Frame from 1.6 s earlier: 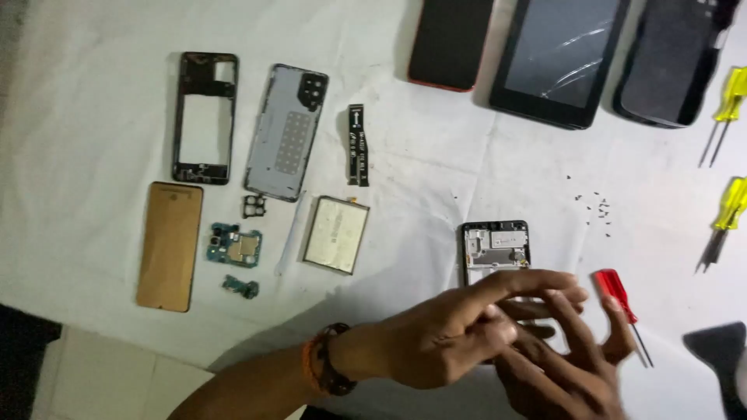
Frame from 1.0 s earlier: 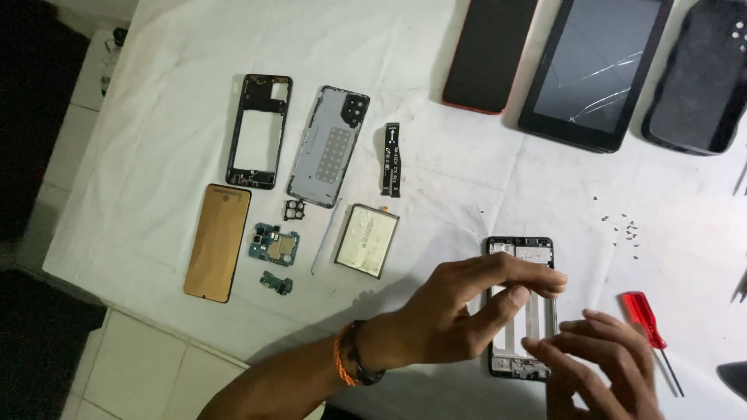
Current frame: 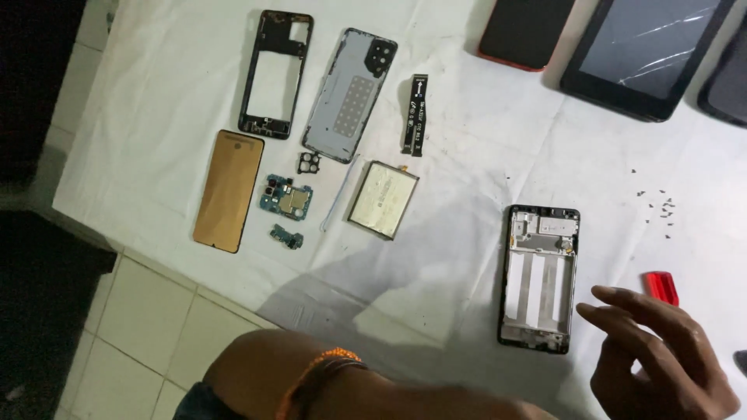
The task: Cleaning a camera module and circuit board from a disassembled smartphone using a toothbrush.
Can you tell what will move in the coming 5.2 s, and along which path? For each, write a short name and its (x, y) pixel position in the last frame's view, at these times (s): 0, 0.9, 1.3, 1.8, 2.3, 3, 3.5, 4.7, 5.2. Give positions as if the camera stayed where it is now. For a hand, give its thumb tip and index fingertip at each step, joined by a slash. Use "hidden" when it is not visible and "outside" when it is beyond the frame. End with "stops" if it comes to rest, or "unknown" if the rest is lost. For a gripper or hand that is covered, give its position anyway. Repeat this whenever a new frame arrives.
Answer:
green main circuit board with camera module: (286, 197) (288, 204) (280, 194) (602, 273) (611, 275) (669, 278) (672, 276) (558, 271) (551, 266)
phone chassis with silver metal interior: (538, 279) (538, 279) (538, 279) (538, 279) (538, 279) (537, 290) (479, 175) (474, 155) (474, 155)
right hand: (642, 319)/(584, 310) (625, 313)/(577, 308) (630, 313)/(575, 305) (601, 318)/(595, 287) (625, 289)/(605, 288) (711, 296)/(697, 298) (715, 296)/(699, 301) unknown

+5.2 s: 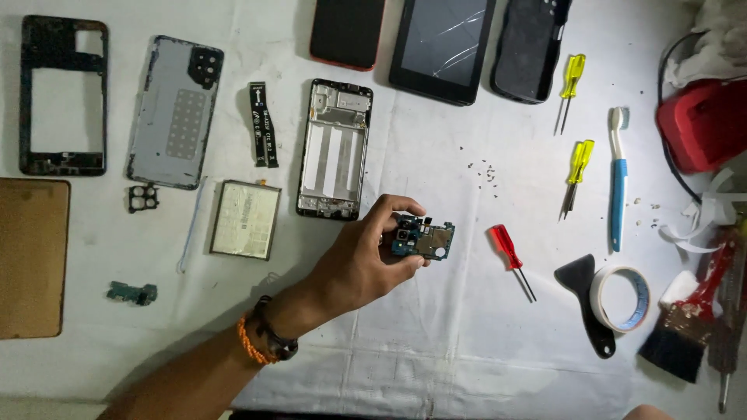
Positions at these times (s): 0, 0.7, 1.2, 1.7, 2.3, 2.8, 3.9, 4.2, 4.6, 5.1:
green main circuit board with camera module: (423, 237) (422, 235) (422, 237) (424, 236) (424, 228) (422, 226) (428, 208) (431, 209) (431, 214) (434, 216)
blue and white toothbrush: (619, 177) (619, 177) (619, 177) (619, 177) (501, 225) (473, 240) (479, 238) (474, 235) (469, 237) (487, 235)
left hand: (423, 265)/(421, 218) (421, 260)/(423, 215) (421, 260)/(421, 218) (424, 259)/(426, 217) (417, 245)/(420, 213) (419, 253)/(423, 216) (402, 216)/(432, 216) (404, 215)/(437, 223) (399, 213)/(433, 223) (418, 237)/(436, 232)

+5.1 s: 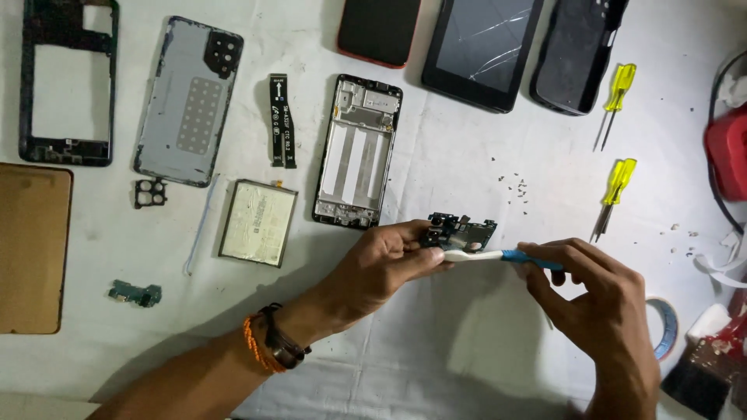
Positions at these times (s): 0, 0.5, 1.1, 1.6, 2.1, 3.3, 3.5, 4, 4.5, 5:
blue and white toothbrush: (515, 257) (560, 235) (539, 251) (537, 255) (517, 262) (550, 244) (534, 254) (531, 254) (548, 249) (558, 245)
left hand: (443, 256)/(461, 250) (435, 244)/(452, 246) (433, 241)/(447, 238) (431, 241)/(451, 231) (430, 243)/(448, 230) (428, 243)/(438, 223) (433, 248)/(454, 238) (431, 245)/(452, 240) (435, 249)/(452, 238) (432, 255)/(443, 228)
right hand: (523, 264)/(517, 253) (575, 244)/(567, 230) (554, 261)/(542, 251) (552, 263)/(539, 250) (522, 275)/(521, 257) (563, 254)/(556, 243) (543, 266)/(539, 251) (541, 264)/(533, 251) (556, 259)/(548, 247) (562, 251)/(564, 244)

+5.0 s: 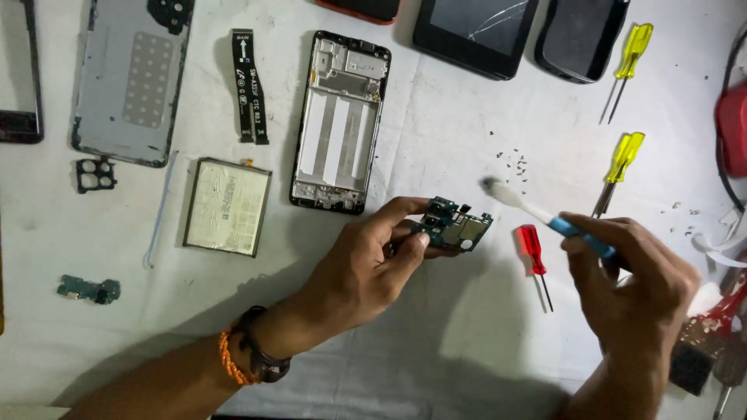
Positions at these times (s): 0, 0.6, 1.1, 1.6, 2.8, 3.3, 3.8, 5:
green main circuit board with camera module: (455, 225) (455, 229) (455, 231) (453, 225) (467, 275) (477, 322) (458, 268) (454, 281)
blue and white toothbrush: (561, 225) (530, 229) (527, 237) (561, 235) (529, 237) (539, 266) (532, 265) (493, 269)
left hand: (428, 241)/(439, 209) (433, 244)/(448, 228) (432, 245)/(450, 213) (428, 242)/(443, 210) (455, 287)/(472, 268) (469, 370)/(516, 270) (445, 326)/(474, 204) (440, 334)/(469, 210)
right hand: (566, 233)/(568, 224) (543, 237)/(536, 226) (538, 243)/(532, 231) (569, 237)/(566, 229) (504, 265)/(493, 254) (495, 305)/(512, 278) (543, 272)/(508, 269) (495, 279)/(478, 270)

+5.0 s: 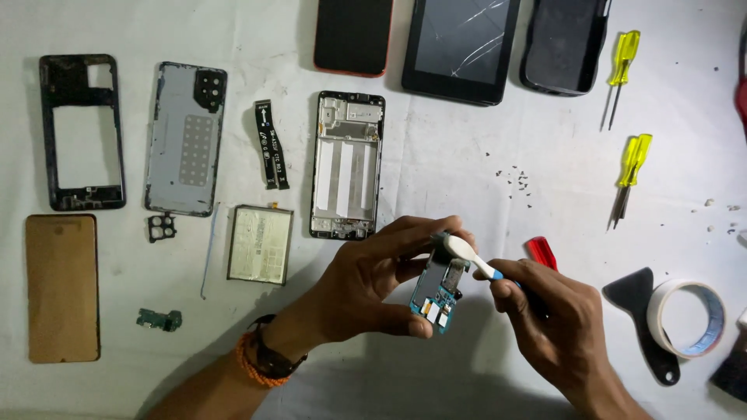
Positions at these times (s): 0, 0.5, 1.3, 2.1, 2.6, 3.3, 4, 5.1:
green main circuit board with camera module: (441, 286) (465, 300) (418, 268) (444, 298) (433, 284) (425, 282) (442, 293) (436, 285)
blue and white toothbrush: (497, 276) (529, 256) (499, 301) (496, 283) (496, 283) (505, 271) (486, 287) (489, 301)
left hand: (430, 334)/(451, 221) (451, 357)/(484, 250) (412, 320)/(424, 210) (433, 350)/(452, 245) (424, 336)/(442, 227) (413, 334)/(439, 225) (430, 346)/(451, 240) (426, 334)/(440, 228)
right hand: (497, 285)/(485, 278) (497, 270)/(484, 281) (498, 302)/(479, 320) (498, 291)/(487, 306) (500, 289)/(482, 302) (504, 276)/(489, 291) (487, 295)/(481, 309) (481, 314)/(468, 322)

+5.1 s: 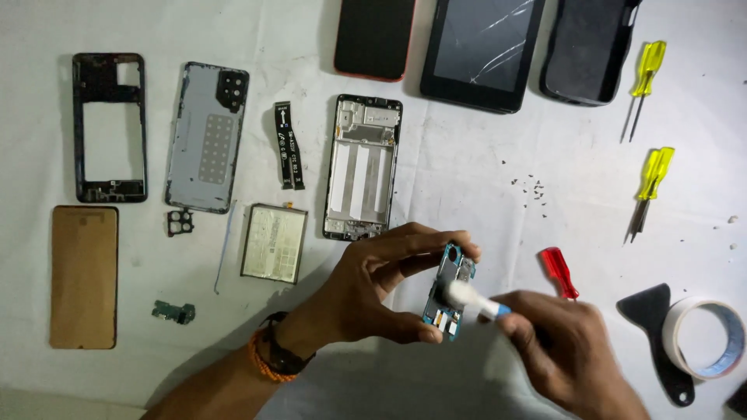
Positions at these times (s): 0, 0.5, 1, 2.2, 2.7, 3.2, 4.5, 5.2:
green main circuit board with camera module: (451, 292) (431, 282) (398, 268) (459, 283) (454, 282) (457, 280) (460, 275) (446, 280)
blue and white toothbrush: (503, 310) (500, 318) (608, 311) (714, 273) (714, 273) (714, 273) (576, 260) (507, 258)
left hand: (438, 340)/(457, 234) (422, 334)/(447, 225) (407, 281)/(407, 217) (453, 318)/(466, 235) (449, 323)/(465, 232) (451, 317)/(465, 230) (445, 323)/(461, 218) (429, 326)/(450, 217)
right hand: (493, 323)/(478, 330) (501, 317)/(481, 327) (519, 307)/(496, 314) outside unknown

